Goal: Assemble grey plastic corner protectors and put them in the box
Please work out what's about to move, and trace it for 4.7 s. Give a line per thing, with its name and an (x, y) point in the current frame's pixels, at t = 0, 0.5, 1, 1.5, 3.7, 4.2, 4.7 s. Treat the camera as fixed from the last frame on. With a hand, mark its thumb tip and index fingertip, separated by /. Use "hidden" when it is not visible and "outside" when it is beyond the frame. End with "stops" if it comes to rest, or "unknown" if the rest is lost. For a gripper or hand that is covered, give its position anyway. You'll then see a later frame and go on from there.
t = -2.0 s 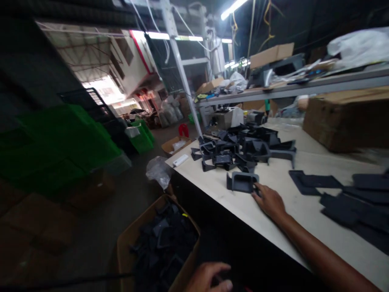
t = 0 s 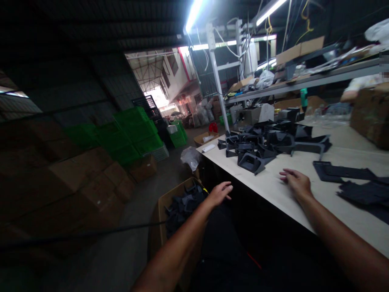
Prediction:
ribbed grey corner protector body: (231, 152) (231, 152) (231, 152) (231, 152) hidden (237, 161) (245, 201)
left hand: (232, 187)/(232, 183) (228, 166)/(226, 166) (225, 163)/(223, 162) (228, 154)/(227, 149) unknown
right hand: (285, 175)/(283, 170) (285, 174)/(284, 170) (283, 172)/(283, 169) (281, 171)/(281, 168) (270, 173)/(265, 169) (257, 186)/(249, 177) (256, 171)/(253, 167)

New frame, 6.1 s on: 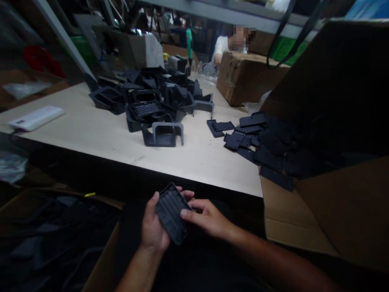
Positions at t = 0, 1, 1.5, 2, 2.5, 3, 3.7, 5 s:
ribbed grey corner protector body: (173, 213) (165, 227) (165, 235) (160, 242) (169, 231) (173, 207) (162, 203) (153, 216)
flat grey plate with keyhole: hidden hidden (257, 146) (248, 157) (222, 161) (214, 163) (174, 200) (165, 213)
left hand: (157, 192)/(179, 189) (161, 209)/(173, 207) (167, 214)/(180, 215) (154, 215)/(176, 220) (139, 203)/(176, 201) (143, 186)/(175, 181) (147, 184)/(175, 182) (136, 194)/(168, 190)
right hand: (183, 215)/(179, 214) (246, 158)/(253, 149) (255, 140)/(256, 137) (240, 141)/(238, 139) (212, 151)/(217, 143) (210, 174)/(210, 159) (174, 219)/(170, 195) (167, 231)/(159, 207)

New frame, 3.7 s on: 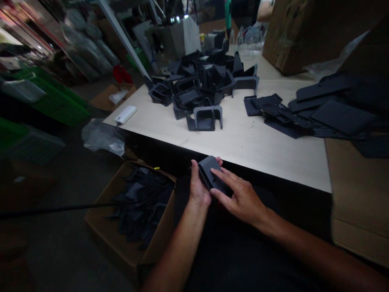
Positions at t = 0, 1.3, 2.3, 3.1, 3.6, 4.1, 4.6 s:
ribbed grey corner protector body: (205, 176) (198, 184) (207, 184) (208, 196) (210, 202) (210, 209) (193, 191)
flat grey plate with keyhole: (215, 174) (208, 184) (222, 198) (220, 201) (225, 207) (231, 207) (208, 183)
left hand: (192, 159)/(215, 160) (185, 165)/(209, 166) (203, 180)/(223, 166) (208, 172)/(213, 177) (218, 186)/(205, 197) (204, 188)/(205, 198) (187, 180)/(191, 184)
right hand: (215, 191)/(211, 170) (210, 199)/(203, 178) (212, 185)/(209, 177) (219, 219)/(221, 204) (226, 200)/(229, 201) (219, 190)/(234, 198) (216, 165)/(216, 162)

